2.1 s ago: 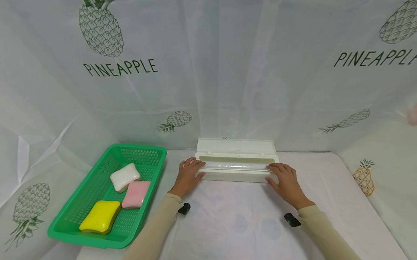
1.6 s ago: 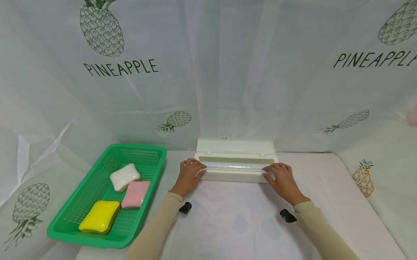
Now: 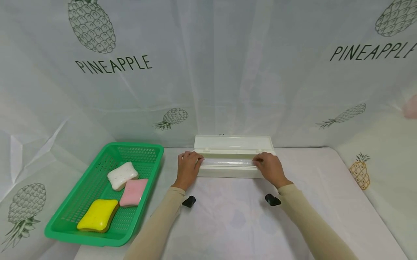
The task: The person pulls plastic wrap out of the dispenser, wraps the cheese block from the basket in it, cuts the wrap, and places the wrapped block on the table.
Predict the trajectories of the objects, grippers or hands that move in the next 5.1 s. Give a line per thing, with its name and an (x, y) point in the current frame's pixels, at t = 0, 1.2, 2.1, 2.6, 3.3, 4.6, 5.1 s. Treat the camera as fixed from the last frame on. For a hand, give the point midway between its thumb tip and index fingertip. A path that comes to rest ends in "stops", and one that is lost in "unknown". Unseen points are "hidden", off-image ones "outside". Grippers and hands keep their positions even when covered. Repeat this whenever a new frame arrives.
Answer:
clear plastic wrap sheet: (229, 162) (233, 161) (233, 159) (233, 160) (234, 159) (236, 149) (237, 144)
left hand: (204, 160) (199, 159) (196, 158) (195, 158) (192, 154) (190, 134) (189, 125)
right hand: (256, 164) (270, 160) (275, 160) (280, 160) (286, 156) (295, 135) (298, 125)

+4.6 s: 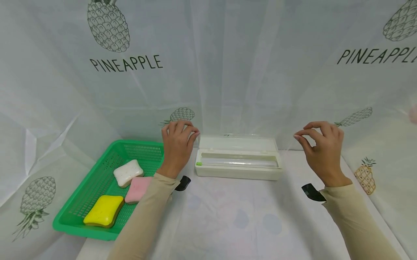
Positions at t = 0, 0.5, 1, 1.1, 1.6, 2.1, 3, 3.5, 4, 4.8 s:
clear plastic wrap sheet: (243, 148) (244, 144) (245, 140) (246, 139) (246, 134) (247, 131) (252, 150) (242, 201) (242, 213) (241, 212)
left hand: (198, 132) (197, 124) (197, 116) (196, 114) (195, 105) (193, 97) (193, 149) (196, 243) outside outside
right hand: (302, 136) (305, 126) (309, 117) (310, 115) (313, 104) (319, 96) (327, 152) (296, 250) outside outside

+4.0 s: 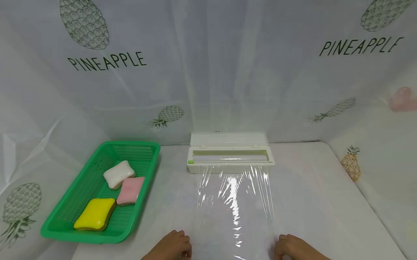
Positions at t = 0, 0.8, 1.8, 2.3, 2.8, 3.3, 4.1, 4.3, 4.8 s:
pink cheese block: (131, 191) (131, 191) (131, 191) (133, 189) (134, 190) (133, 184) (139, 167) (152, 170) (201, 196)
left hand: outside outside (141, 189) (137, 187) (136, 191) (133, 184) (136, 169) (151, 171) (203, 197)

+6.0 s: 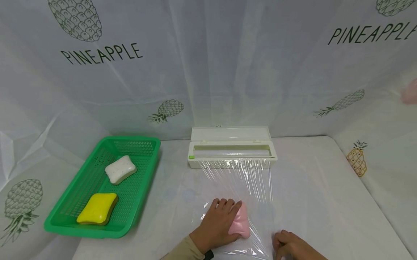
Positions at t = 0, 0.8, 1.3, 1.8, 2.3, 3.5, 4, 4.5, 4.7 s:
pink cheese block: (236, 220) (234, 218) (234, 218) (234, 218) (233, 217) (230, 200) (231, 191) (230, 187) (229, 185)
clear plastic wrap sheet: (237, 201) (236, 205) (236, 205) (236, 206) (233, 205) (231, 188) (231, 183) stops
left hand: (244, 223) (206, 256) (205, 235) (205, 223) (229, 237) (230, 202) (230, 191) (228, 189) (228, 187)
right hand: outside outside (280, 242) (277, 224) (246, 232) (235, 204) (236, 197) (236, 186) (236, 185)

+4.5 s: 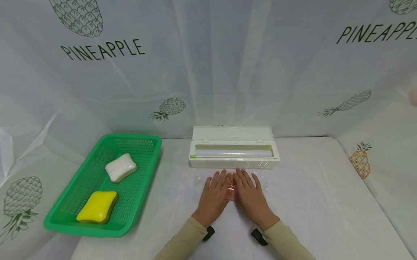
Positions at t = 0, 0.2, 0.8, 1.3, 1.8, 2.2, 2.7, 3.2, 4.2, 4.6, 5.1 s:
pink cheese block: (231, 188) (230, 185) (230, 181) (231, 178) stops
small green slide cutter: (193, 156) (193, 156) (193, 156) (193, 156) (193, 156) (193, 156) (193, 156) (192, 157) (200, 156) stops
left hand: (230, 190) (229, 187) (230, 185) (210, 165) (197, 158) stops
right hand: (238, 187) (238, 185) (237, 183) (236, 182) (236, 181) (235, 182) (206, 167) (193, 159) (198, 158) (200, 158) (202, 158)

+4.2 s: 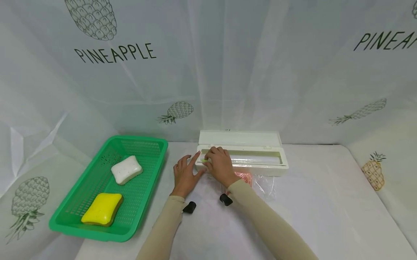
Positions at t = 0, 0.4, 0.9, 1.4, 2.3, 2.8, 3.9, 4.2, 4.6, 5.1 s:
small green slide cutter: (207, 160) (208, 161) (210, 161) (215, 161) (223, 162) (230, 162) (238, 162) (239, 162) stops
right hand: (205, 162) (207, 162) (208, 163) (216, 163) (224, 163) (231, 164) (239, 165) (241, 165) stops

